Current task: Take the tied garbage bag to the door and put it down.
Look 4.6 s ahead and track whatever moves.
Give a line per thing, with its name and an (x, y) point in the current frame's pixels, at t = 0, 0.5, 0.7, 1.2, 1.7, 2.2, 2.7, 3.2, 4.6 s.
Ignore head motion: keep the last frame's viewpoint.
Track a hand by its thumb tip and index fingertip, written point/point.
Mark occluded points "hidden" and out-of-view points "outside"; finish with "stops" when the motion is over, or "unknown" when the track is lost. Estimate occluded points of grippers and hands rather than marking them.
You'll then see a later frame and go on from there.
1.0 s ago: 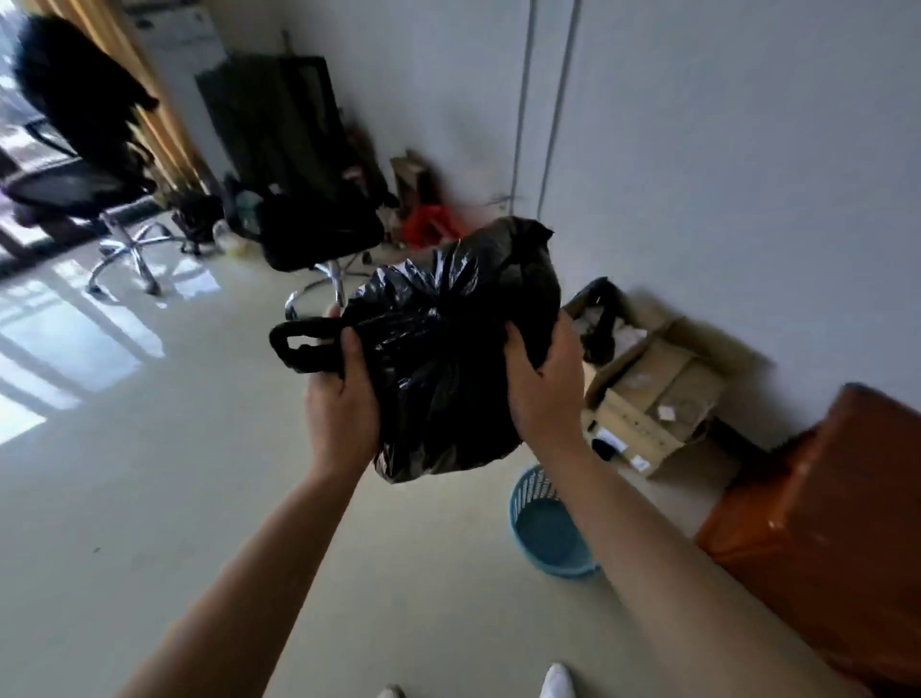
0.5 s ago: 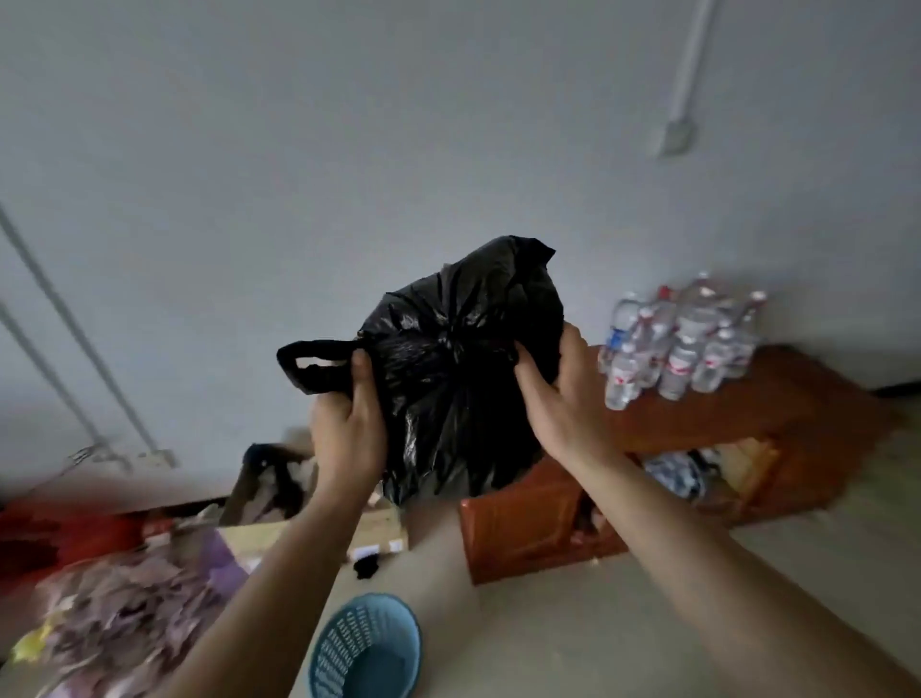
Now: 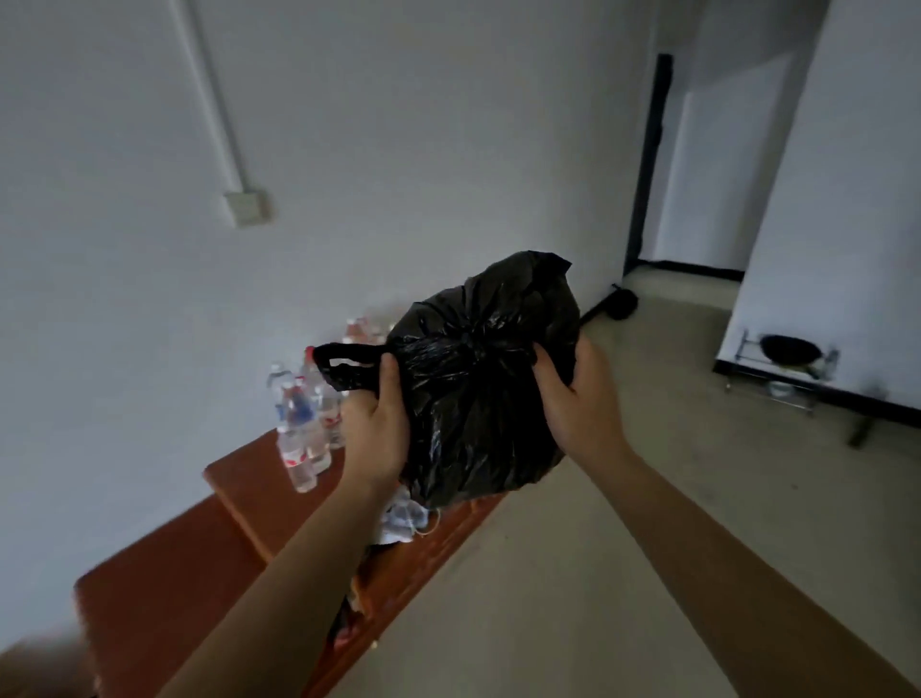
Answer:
tied black garbage bag: (478, 379) (608, 288) (616, 251) (662, 219) (660, 191) (651, 177) (660, 174) (640, 189) (613, 308)
left hand: (393, 356)/(415, 373) (556, 267)/(567, 271) (573, 232)/(576, 236) (634, 201)/(635, 201) (637, 179)/(636, 179) (628, 172)/(631, 174) (643, 167)/(644, 169) (625, 185)/(627, 188) (605, 301)/(605, 308)
right hand: (531, 339)/(535, 334) (648, 262)/(644, 268) (648, 227)/(646, 232) (685, 205)/(685, 211) (678, 177)/(677, 181) (669, 164)/(679, 164) (673, 168)/(682, 172) (650, 186)/(652, 184) (621, 308)/(621, 311)

